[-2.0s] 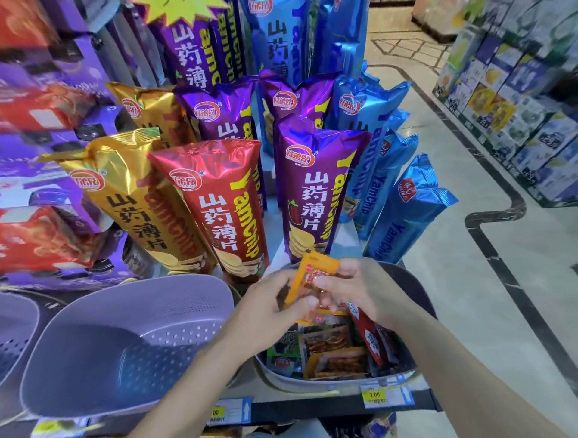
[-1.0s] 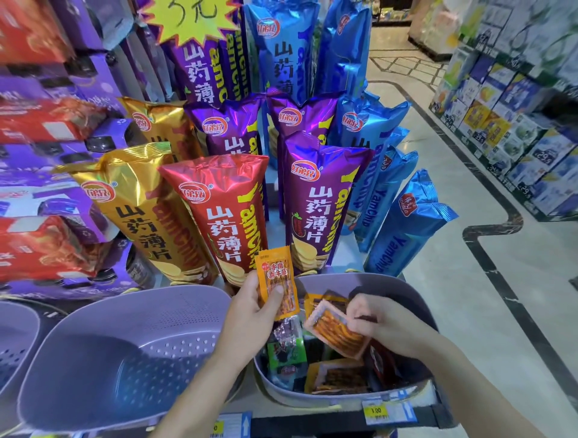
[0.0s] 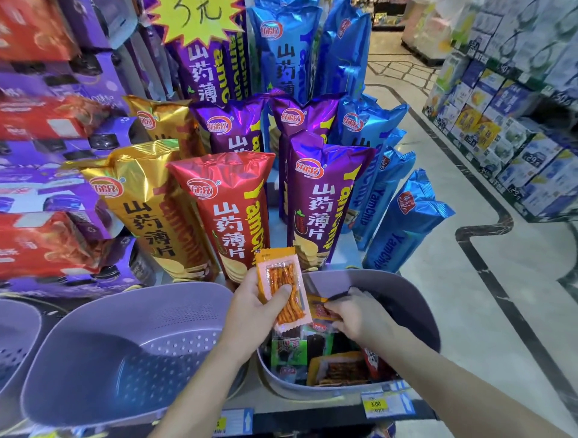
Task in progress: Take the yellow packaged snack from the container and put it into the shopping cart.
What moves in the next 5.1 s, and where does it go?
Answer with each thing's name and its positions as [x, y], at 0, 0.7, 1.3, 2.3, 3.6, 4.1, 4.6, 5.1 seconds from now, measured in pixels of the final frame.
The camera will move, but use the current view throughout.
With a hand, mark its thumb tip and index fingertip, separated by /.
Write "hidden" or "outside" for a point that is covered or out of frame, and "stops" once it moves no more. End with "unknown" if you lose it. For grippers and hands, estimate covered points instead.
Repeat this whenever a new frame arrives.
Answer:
bunch of yellow snack packets: [284, 290] [288, 288] [283, 291] [286, 291] [257, 301] outside hidden hidden
single yellow snack packet: hidden hidden hidden [339, 380] [351, 290] [193, 354] outside outside
left hand: [286, 285]/[279, 270] [294, 279]/[282, 263] [292, 288]/[281, 268] [300, 283]/[279, 258] [273, 300]/[252, 275] outside/[18, 417] unknown
right hand: [331, 318]/[327, 307] [309, 295]/[299, 295] [338, 364]/[338, 359] [306, 293]/[300, 289] [360, 281]/[348, 287] [198, 350]/[188, 344] outside outside

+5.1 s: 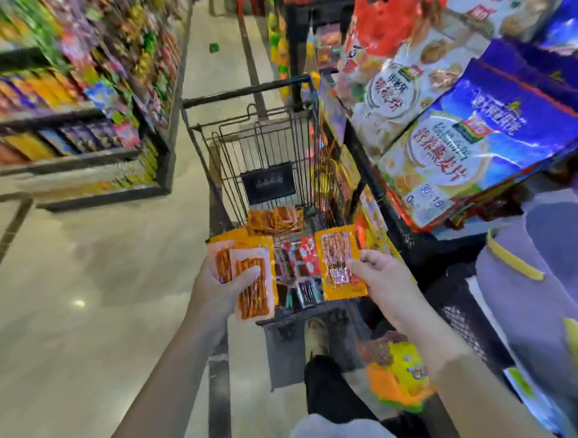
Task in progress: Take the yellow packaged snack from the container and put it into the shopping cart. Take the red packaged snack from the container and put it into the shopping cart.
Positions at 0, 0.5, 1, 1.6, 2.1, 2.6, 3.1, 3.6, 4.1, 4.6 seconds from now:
bunch of yellow snack packets: [246, 275] [255, 200] [263, 210] [270, 215] [270, 218] [270, 218] [270, 218] hidden hidden hidden
single yellow snack packet: [340, 262] [301, 196] [294, 212] [289, 216] [292, 216] [292, 216] [292, 216] hidden hidden hidden
left hand: [260, 269]/[241, 248] [264, 194]/[251, 187] [271, 203]/[260, 204] [277, 210]/[262, 209] [264, 215]/[254, 213] [259, 230]/[253, 213] [334, 314]/[342, 273] outside unknown
right hand: [346, 259]/[347, 270] [303, 185]/[300, 192] [294, 203]/[292, 207] [287, 210]/[285, 207] [293, 217]/[297, 211] [305, 269]/[323, 249] [427, 386]/[474, 369] unknown

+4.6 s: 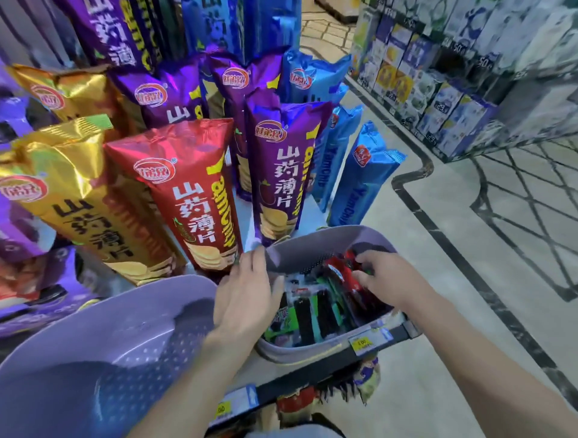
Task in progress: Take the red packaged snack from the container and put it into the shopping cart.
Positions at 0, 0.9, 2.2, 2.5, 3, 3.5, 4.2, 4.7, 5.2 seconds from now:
bunch of red snack packets: [345, 275] [342, 270] [272, 256] [273, 257] [274, 260] [286, 265] stops
left hand: [280, 270]/[260, 240] [279, 268]/[260, 243] [275, 248]/[269, 241] [274, 248]/[268, 240] [274, 246]/[270, 241] [290, 252]/[279, 237] [284, 251]/[276, 236] [288, 250]/[280, 239] [293, 255]/[280, 239]
right hand: [354, 273]/[359, 267] [352, 260]/[357, 270] [344, 309]/[351, 302] [344, 309]/[347, 305] [337, 256]/[337, 256] [310, 239]/[311, 242] [361, 266]/[360, 268] [329, 244]/[322, 246] [313, 243]/[313, 251]

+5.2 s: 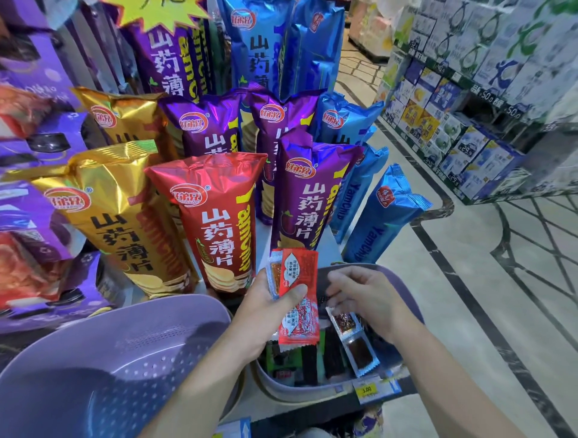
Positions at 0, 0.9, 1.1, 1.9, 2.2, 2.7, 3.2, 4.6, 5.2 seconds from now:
bunch of red snack packets: [294, 297] [289, 292] [284, 289] outside outside hidden hidden outside outside
single red snack packet with clear twin pockets: [353, 340] [354, 335] [363, 304] [201, 404] outside hidden hidden outside outside
left hand: [307, 289]/[295, 270] [301, 283]/[289, 266] [296, 279]/[285, 264] outside unknown
right hand: [328, 278]/[327, 286] [344, 331]/[344, 312] [349, 294]/[353, 295] [194, 351]/[177, 348] outside unknown

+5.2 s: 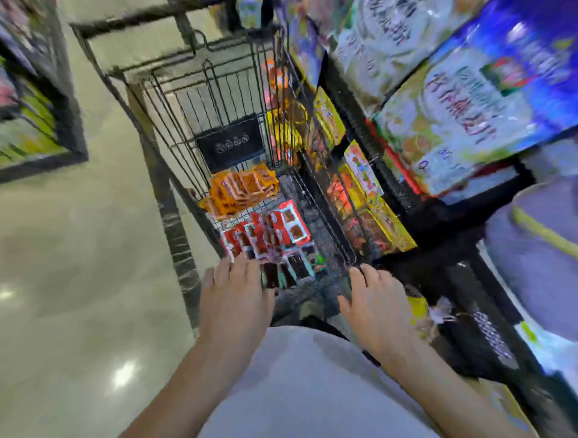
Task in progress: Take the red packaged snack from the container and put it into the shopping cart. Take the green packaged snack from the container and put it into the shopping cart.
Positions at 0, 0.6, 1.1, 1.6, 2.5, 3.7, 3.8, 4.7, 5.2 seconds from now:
left hand: [273, 283]/[256, 256] [437, 385]/[441, 341] outside outside outside outside outside outside outside
right hand: [347, 316]/[361, 290] outside outside outside outside outside outside outside outside

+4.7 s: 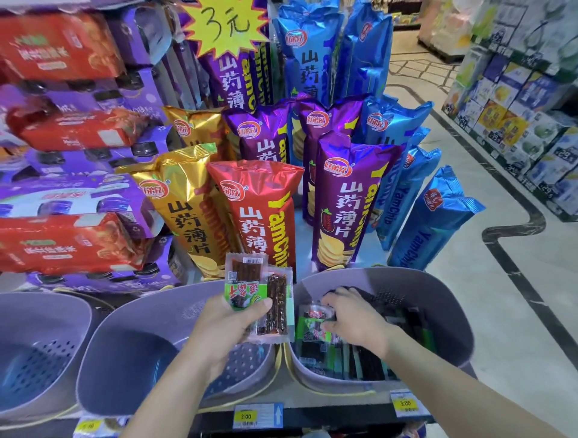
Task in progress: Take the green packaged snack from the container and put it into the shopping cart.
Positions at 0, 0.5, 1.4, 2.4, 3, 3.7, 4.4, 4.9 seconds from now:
bunch of green snack packets: [258, 297] [263, 295] [305, 305] [277, 305] [278, 304] [281, 307] [131, 417] outside
single green snack packet with dark sticks: hidden hidden hidden [327, 330] [324, 329] [344, 306] [239, 351] outside
left hand: [269, 298]/[269, 293] [273, 297]/[272, 292] [313, 283]/[310, 283] [290, 314]/[282, 292] [290, 311]/[283, 291] [291, 319]/[282, 296] [159, 422]/[147, 380] outside
right hand: [323, 321]/[322, 300] [323, 335]/[320, 321] [328, 280]/[323, 259] [330, 324]/[336, 311] [316, 329]/[327, 321] [349, 290]/[343, 281] [244, 324]/[231, 315] outside

